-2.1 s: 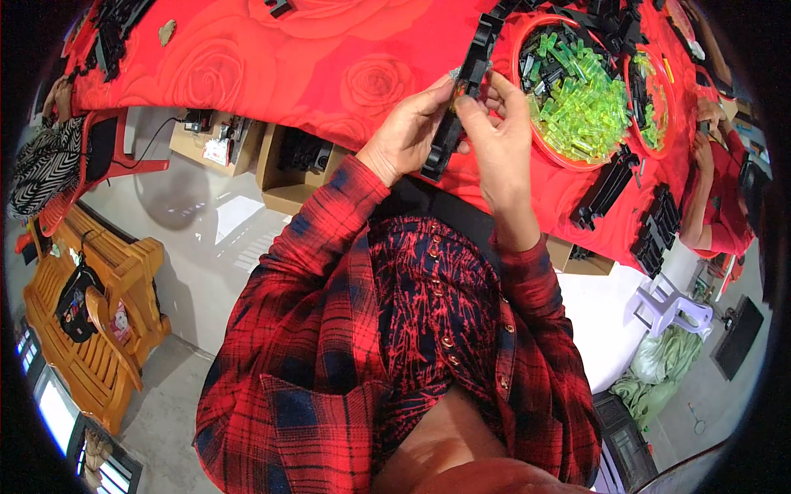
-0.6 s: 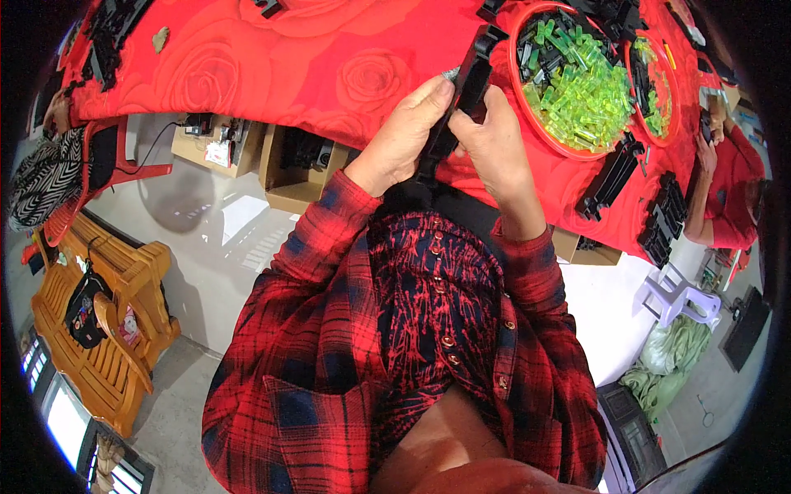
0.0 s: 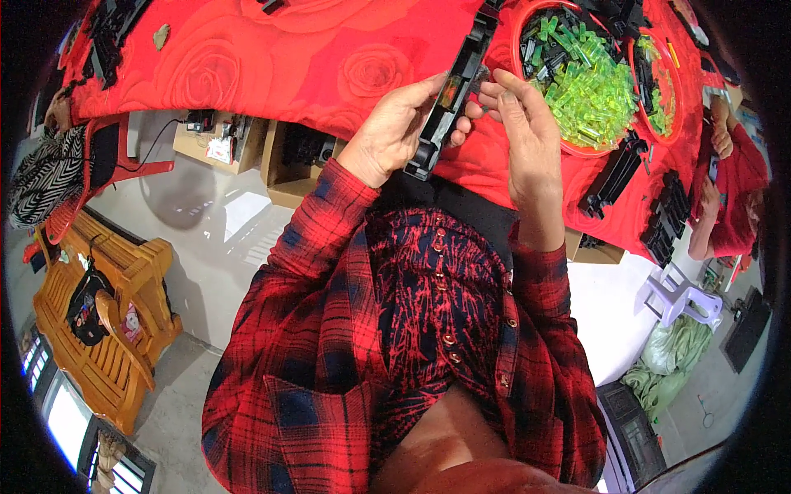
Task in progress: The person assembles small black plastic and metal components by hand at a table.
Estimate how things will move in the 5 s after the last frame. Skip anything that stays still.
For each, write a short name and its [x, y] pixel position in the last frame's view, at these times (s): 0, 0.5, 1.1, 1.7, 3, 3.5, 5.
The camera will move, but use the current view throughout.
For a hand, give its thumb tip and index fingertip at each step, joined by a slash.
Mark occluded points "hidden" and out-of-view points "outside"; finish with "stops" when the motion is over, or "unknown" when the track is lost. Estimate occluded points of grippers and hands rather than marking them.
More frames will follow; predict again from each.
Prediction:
long black plastic housing: [454, 93] [458, 94] [474, 104] [417, 66] [433, 69] [435, 70] [440, 79]
small flat black bar: hidden hidden hidden [478, 112] [472, 128] [480, 123] [473, 115]
left hand: [433, 73]/[472, 86] [435, 75]/[473, 85] [462, 100]/[479, 95] [395, 49]/[434, 58] [413, 60]/[454, 59] [417, 63]/[456, 61] [422, 65]/[457, 66]
right hand: [504, 91]/[498, 73] [493, 94]/[484, 79] [467, 103]/[461, 98] [509, 121]/[507, 111] [480, 133]/[481, 121] [479, 127]/[484, 114] [488, 129]/[477, 98]

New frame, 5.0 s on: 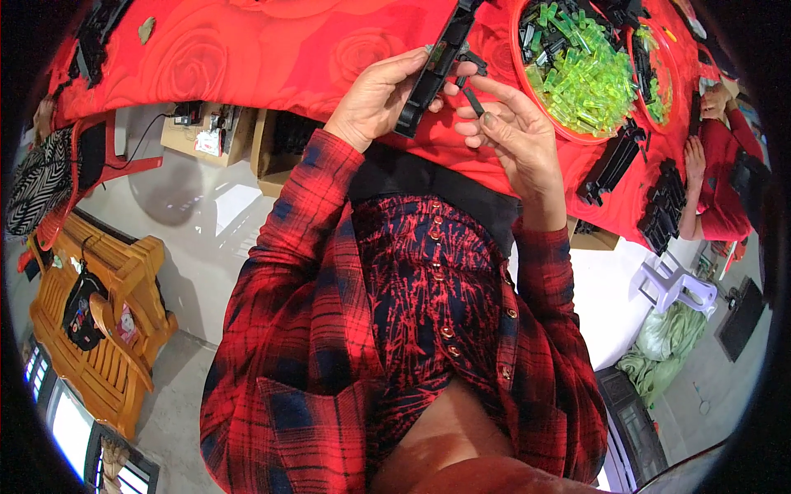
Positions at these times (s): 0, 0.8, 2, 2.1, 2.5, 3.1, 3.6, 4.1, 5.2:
long black plastic housing: [436, 63] [444, 70] [469, 187] [468, 188] [468, 188] [467, 195] [465, 184] [465, 189] [469, 197]
small flat black bar: [472, 100] [490, 100] [469, 191] [467, 191] [468, 189] hidden hidden hidden hidden
left hand: [418, 49]/[454, 51] [423, 56]/[462, 62] [454, 172]/[484, 182] [455, 173]/[484, 184] [456, 174]/[481, 183] [465, 185]/[476, 199] [465, 192]/[459, 199] [461, 194]/[465, 194] [471, 197]/[477, 199]
right hand: [488, 114]/[476, 83] [511, 108]/[496, 96] [488, 174]/[494, 170] [484, 175]/[491, 172] [484, 173]/[491, 174] [480, 170]/[489, 170] [480, 177]/[483, 171] [528, 162]/[546, 136] [513, 175]/[544, 143]

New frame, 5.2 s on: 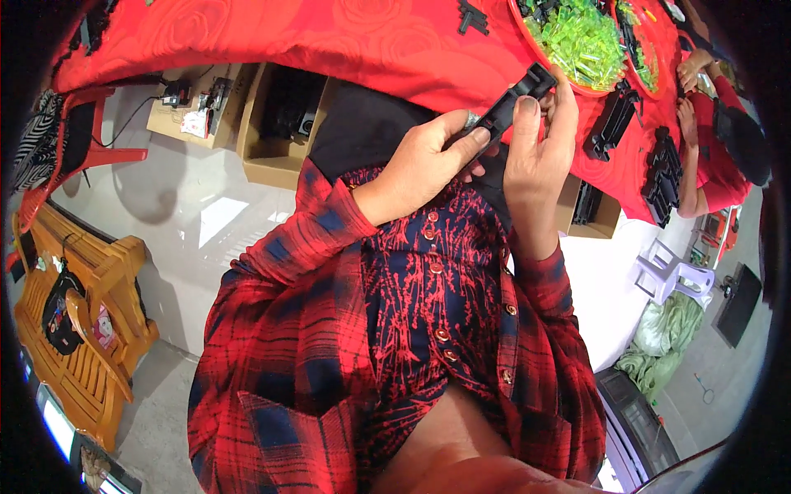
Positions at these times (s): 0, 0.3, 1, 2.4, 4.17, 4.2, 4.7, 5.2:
long black plastic housing: [482, 133] [481, 128] [487, 139] [481, 128] [474, 44] [474, 45] [473, 76] [435, 65]
left hand: [483, 135]/[489, 143] [487, 134]/[480, 140] [490, 141]/[489, 153] [483, 131]/[476, 147] [477, 43]/[475, 44] [476, 43]/[475, 44] [496, 70]/[477, 70] [450, 56]/[445, 65]
right hand: [528, 100]/[555, 70] [529, 108]/[557, 75] [523, 115]/[565, 83] [544, 122]/[540, 108] [432, 123]/[447, 95] [432, 124]/[449, 95] [412, 137]/[440, 89] [396, 132]/[415, 96]

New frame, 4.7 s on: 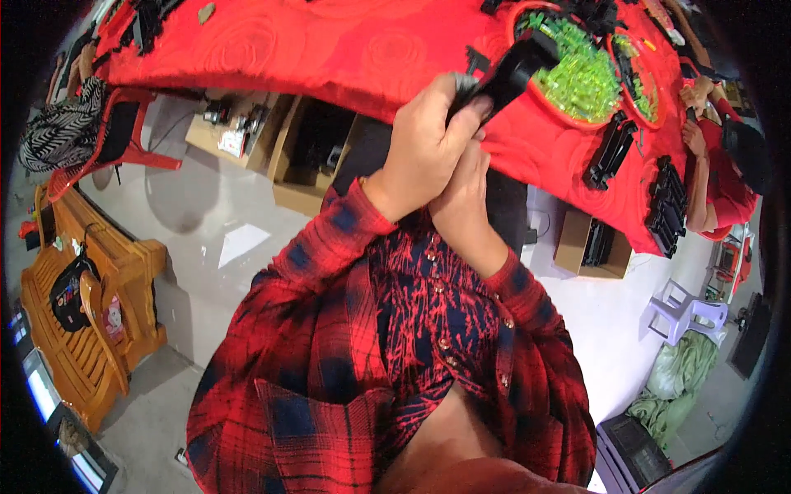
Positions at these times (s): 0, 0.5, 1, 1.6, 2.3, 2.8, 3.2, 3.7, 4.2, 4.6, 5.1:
long black plastic housing: [472, 111] [445, 103] [473, 94] [482, 74] [471, 64] [467, 77] [455, 78] [499, 101] [506, 117] [497, 99] [491, 101]
left hand: [486, 102]/[473, 104] [455, 95]/[452, 103] [481, 94]/[480, 83] [481, 77]/[474, 82] [474, 56]/[474, 70] [475, 63]/[470, 78] [455, 64]/[457, 77] [494, 111]/[489, 116] [489, 128]/[493, 130] [472, 44]/[508, 110] [460, 33]/[512, 87]
right hand: [424, 166]/[448, 124] [411, 162]/[429, 131] [429, 148]/[437, 115] [450, 125]/[455, 100] [437, 122]/[447, 101] [433, 134]/[445, 115] [426, 132]/[430, 113] [558, 54]/[523, 44] [544, 68]/[519, 57] [550, 54]/[535, 60] [564, 42]/[529, 42]

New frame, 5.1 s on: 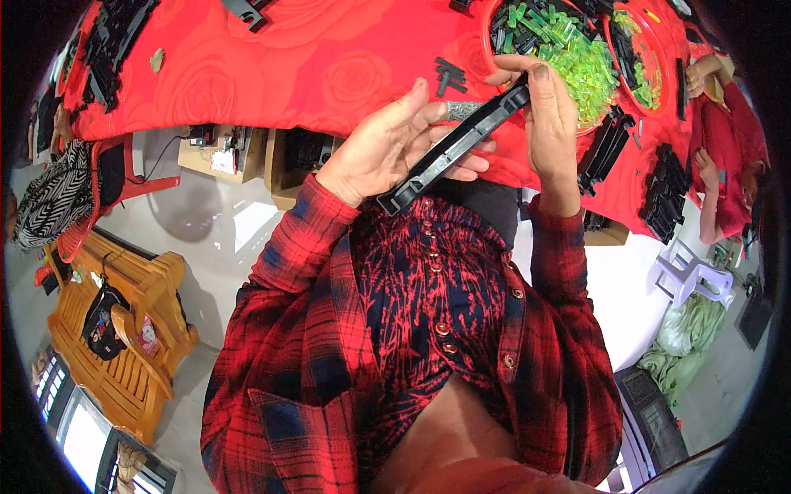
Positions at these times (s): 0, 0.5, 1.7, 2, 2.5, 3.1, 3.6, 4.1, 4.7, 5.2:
long black plastic housing: [457, 144] [459, 141] [420, 131] [419, 116] [423, 111] [415, 116] [422, 116] stops
left hand: [416, 73]/[483, 116] [421, 73]/[481, 111] [402, 148]/[402, 111] [399, 129]/[398, 104] [409, 126]/[408, 101] [410, 129]/[407, 102] stops
right hand: [542, 65]/[501, 61] [555, 68]/[511, 57] [496, 124]/[478, 117] [549, 81]/[565, 76] [541, 55]/[570, 56] [461, 120]/[461, 108] [460, 124]/[460, 112] stops

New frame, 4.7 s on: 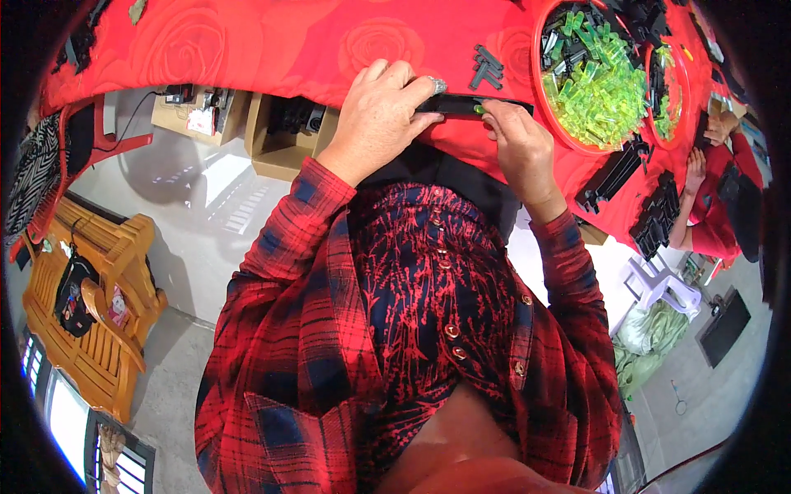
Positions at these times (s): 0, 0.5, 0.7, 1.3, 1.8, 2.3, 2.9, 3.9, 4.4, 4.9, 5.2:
long black plastic housing: [450, 105] [450, 105] [449, 104] [446, 106] [399, 86] [418, 86] [426, 95] stops
small translucent green piece: [478, 109] [478, 108] [478, 108] [518, 112] [516, 107] [514, 111] [479, 110] [475, 101] [473, 99] [472, 102] [500, 95]
left hand: [436, 119]/[427, 93] [434, 118]/[432, 92] [435, 117]/[431, 91] [428, 118]/[433, 90] [405, 107]/[384, 84] [396, 82]/[442, 72] [418, 110]/[418, 69] [422, 112]/[403, 85] stops
right hand: [487, 123]/[487, 109] [488, 125]/[486, 110] [492, 121]/[485, 103] [523, 122]/[527, 110] [525, 117]/[530, 105] [526, 121]/[528, 109] [488, 122]/[492, 113] [489, 113]/[488, 100] [483, 110]/[486, 99] [483, 113]/[483, 99] [510, 104]/[518, 92]

